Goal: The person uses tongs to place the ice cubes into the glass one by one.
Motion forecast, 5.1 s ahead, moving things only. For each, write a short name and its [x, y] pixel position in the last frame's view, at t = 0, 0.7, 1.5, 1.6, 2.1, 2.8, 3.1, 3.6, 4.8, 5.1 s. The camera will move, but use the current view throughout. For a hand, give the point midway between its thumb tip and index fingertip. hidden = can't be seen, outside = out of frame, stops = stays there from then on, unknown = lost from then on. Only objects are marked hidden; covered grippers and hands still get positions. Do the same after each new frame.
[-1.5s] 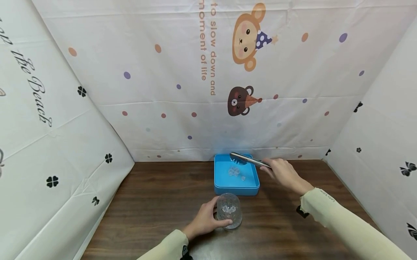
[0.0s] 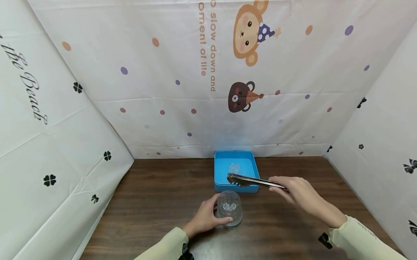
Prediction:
metal tongs: [254, 181] [252, 187] [254, 184] [255, 181] [255, 170] [254, 166] [254, 167] [253, 171] stops
clear ice cube: [231, 179] [231, 187] hidden hidden hidden hidden hidden hidden hidden hidden
right hand: [271, 188] [270, 193] [271, 189] [271, 187] [271, 178] [269, 172] [269, 173] [269, 179] stops

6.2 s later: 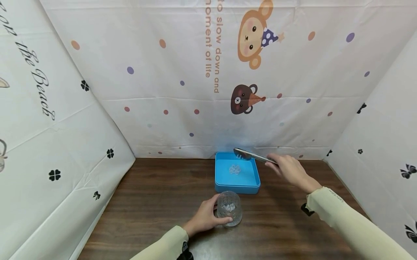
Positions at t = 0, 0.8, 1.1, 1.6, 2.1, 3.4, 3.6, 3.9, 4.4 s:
metal tongs: [254, 156] [253, 164] [253, 174] [252, 186] [252, 188] [253, 186] [253, 186] [253, 186] [252, 172]
clear ice cube: [238, 155] [235, 164] [234, 174] [232, 188] [230, 191] [226, 202] stops
right hand: [269, 164] [269, 173] [270, 182] [270, 195] [268, 197] [268, 193] [269, 194] [269, 193] [268, 178]

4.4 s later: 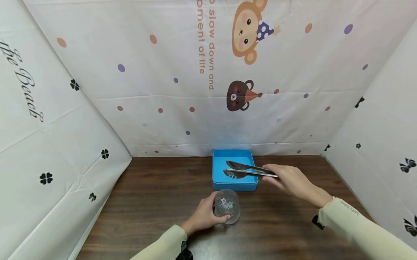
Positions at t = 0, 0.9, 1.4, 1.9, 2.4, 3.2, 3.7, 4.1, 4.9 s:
metal tongs: [250, 170] [250, 154] [248, 154] [247, 157] [247, 158] stops
right hand: [265, 175] [263, 156] [261, 157] [260, 162] [263, 164] stops

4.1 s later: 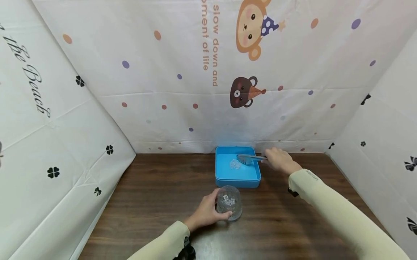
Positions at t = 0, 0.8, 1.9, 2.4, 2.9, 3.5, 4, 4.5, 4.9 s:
metal tongs: [251, 157] [252, 158] [252, 149] [253, 153] [250, 163] [249, 179] stops
clear ice cube: [241, 159] [241, 159] [238, 150] [236, 153] [231, 165] [227, 182] [226, 187] hidden hidden
right hand: [266, 164] [266, 163] [267, 156] [269, 160] [267, 167] [266, 183] [265, 188] stops

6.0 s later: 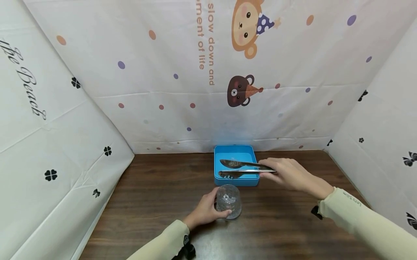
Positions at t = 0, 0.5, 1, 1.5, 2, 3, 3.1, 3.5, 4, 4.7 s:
metal tongs: [247, 168] [244, 154] [244, 149] [244, 149] [243, 150] [244, 152] [245, 152] [244, 152] [244, 152] [246, 148]
right hand: [262, 171] [257, 155] [255, 150] [255, 150] [255, 151] [257, 154] [257, 154] [256, 156] [255, 156] [260, 153]

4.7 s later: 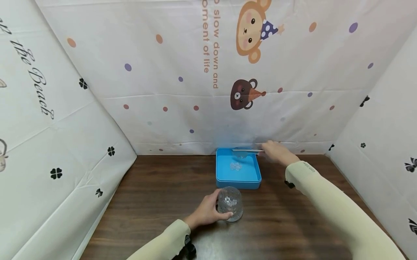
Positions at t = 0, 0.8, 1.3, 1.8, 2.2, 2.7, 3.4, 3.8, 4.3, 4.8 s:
metal tongs: [248, 151] [251, 150] [253, 155] [254, 157] [252, 166] [251, 180] [249, 185] stops
clear ice cube: [237, 155] [236, 150] [238, 155] [238, 157] [234, 168] [232, 182] [228, 189] hidden hidden hidden
right hand: [262, 156] [269, 156] [271, 162] [273, 165] [270, 174] [270, 187] [264, 189] stops

